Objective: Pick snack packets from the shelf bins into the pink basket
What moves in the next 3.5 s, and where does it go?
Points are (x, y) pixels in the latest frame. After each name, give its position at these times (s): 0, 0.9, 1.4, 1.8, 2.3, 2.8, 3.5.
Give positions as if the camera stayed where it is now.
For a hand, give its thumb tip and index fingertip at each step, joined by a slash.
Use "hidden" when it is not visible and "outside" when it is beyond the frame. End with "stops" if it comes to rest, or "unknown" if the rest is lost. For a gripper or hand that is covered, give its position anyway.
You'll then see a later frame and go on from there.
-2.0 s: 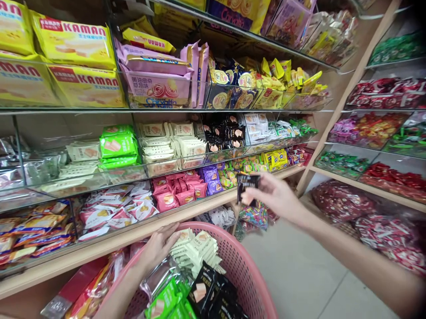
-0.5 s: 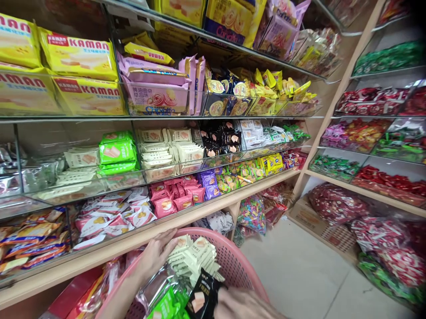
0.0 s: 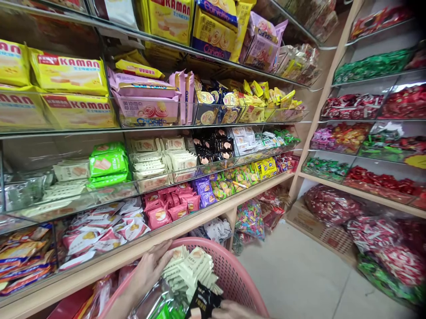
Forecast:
black wafer packet: hidden hidden hidden hidden (230, 150) (253, 273) outside

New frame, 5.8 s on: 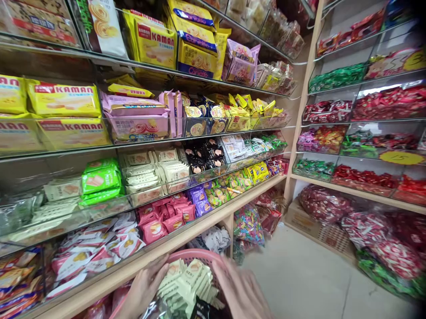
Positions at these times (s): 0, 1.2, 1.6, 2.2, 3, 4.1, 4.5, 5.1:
black wafer packet: hidden hidden hidden hidden (216, 152) (214, 283) (211, 260) (223, 264)

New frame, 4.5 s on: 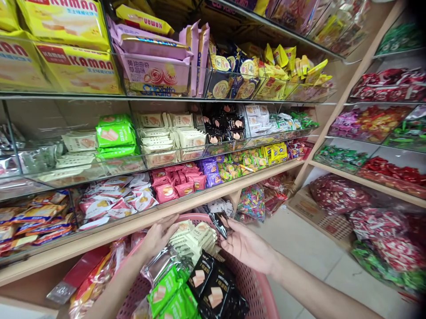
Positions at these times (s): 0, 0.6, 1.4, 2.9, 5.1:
black wafer packet: (220, 224) (229, 229) hidden hidden hidden
right hand: (226, 222)/(223, 219) (227, 232)/(224, 223) unknown

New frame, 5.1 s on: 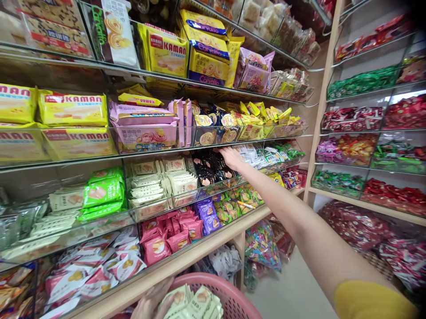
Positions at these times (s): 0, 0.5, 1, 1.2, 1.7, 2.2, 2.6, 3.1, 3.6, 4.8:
black wafer packet: hidden hidden hidden hidden hidden (252, 183) (252, 281) outside outside hidden
right hand: (225, 155)/(218, 151) (226, 158)/(220, 158) (228, 163)/(222, 156) (229, 164)/(224, 157) (233, 168)/(230, 166) (247, 188)/(250, 186) (253, 283)/(250, 272) outside/(253, 306) outside outside

